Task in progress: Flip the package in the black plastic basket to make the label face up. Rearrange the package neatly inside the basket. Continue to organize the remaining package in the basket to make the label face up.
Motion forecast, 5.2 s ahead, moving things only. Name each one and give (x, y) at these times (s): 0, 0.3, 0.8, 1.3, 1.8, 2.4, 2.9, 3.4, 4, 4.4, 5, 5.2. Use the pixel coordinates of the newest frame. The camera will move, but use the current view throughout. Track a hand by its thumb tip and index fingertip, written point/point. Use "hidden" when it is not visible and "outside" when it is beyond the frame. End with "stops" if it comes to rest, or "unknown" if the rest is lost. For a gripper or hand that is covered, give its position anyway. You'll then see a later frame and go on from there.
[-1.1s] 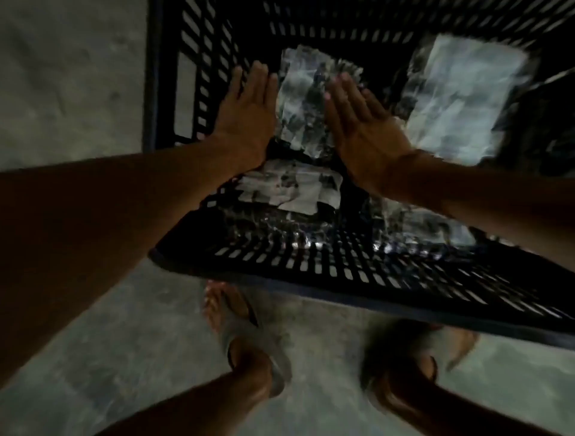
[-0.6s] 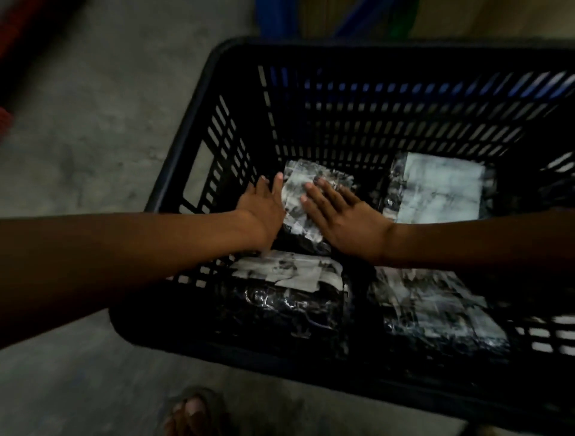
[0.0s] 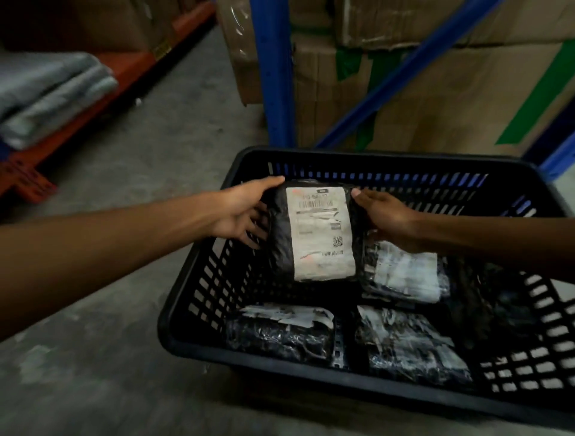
black wrapped package with barcode label: (319, 232) (303, 244) (300, 261) (300, 262) hidden hidden hidden hidden hidden hidden hidden hidden
black wrapped package with faded white label: (280, 331) (280, 331) (280, 331) (284, 330) (312, 255) (296, 245) (300, 271) stops
black wrapped package with barcode label: (406, 271) (406, 271) (406, 271) (406, 271) (406, 271) (406, 271) (406, 271) (407, 252) (327, 202) (302, 232) stops
left hand: (287, 185)/(284, 215) (285, 226)/(276, 226) (282, 253)/(277, 246) (225, 334)/(245, 312) (263, 201)/(273, 208) (294, 248)/(273, 226) (347, 285)/(375, 229) (373, 271)/(394, 230) (303, 180)/(306, 175) (279, 214)/(274, 203) (364, 282)/(378, 240) (366, 276)/(373, 242)
right hand: (355, 189)/(340, 200) (313, 239)/(321, 241) (306, 257)/(319, 249) (327, 334)/(285, 302) (345, 215)/(339, 210) (317, 223)/(324, 234) (430, 284)/(415, 234) (443, 274)/(429, 238) (363, 148)/(352, 175) (311, 215)/(320, 223) (416, 287)/(406, 252) (402, 288)/(403, 257)

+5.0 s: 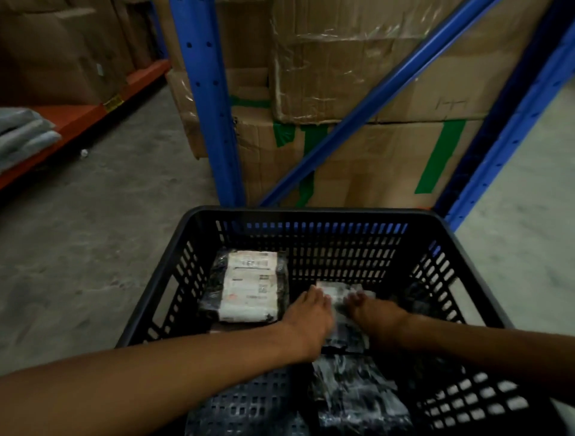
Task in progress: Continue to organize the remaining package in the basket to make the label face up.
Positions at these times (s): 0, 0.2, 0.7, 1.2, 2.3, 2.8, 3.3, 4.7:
black wrapped package with barcode label: (343, 315) (341, 309) (345, 308) (355, 289) (338, 318) (353, 349) stops
black wrapped package with wrinkled label: (358, 393) (358, 393) (358, 393) (358, 393) (358, 393) (353, 399) (368, 353) (365, 332)
left hand: (312, 332)/(322, 288) (316, 323)/(320, 288) (316, 324)/(327, 286) (334, 261)/(315, 266) (315, 311)/(295, 275) (311, 408)/(345, 357) (300, 318)/(311, 333) (413, 407)/(399, 395)
right hand: (361, 330)/(350, 295) (350, 332)/(349, 299) (369, 324)/(352, 295) (350, 263)/(350, 268) (358, 309)/(357, 287) (386, 386)/(359, 366) (388, 274)/(376, 300) (440, 356)/(418, 337)

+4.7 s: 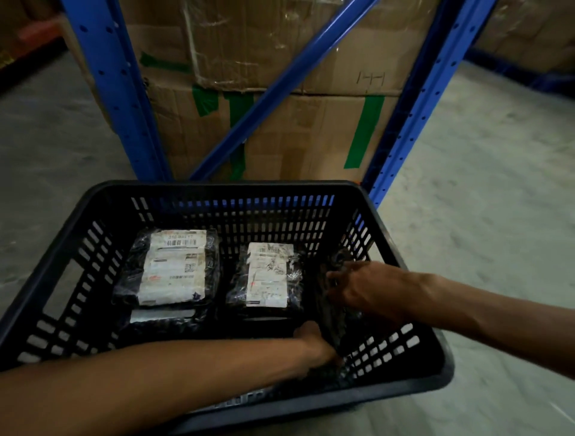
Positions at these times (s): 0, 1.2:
dark wrapped package with plain white label: (340, 306) (264, 255)
left hand: (338, 361)/(326, 353) (246, 232)/(236, 234)
right hand: (358, 312)/(342, 298) (283, 243)/(288, 242)

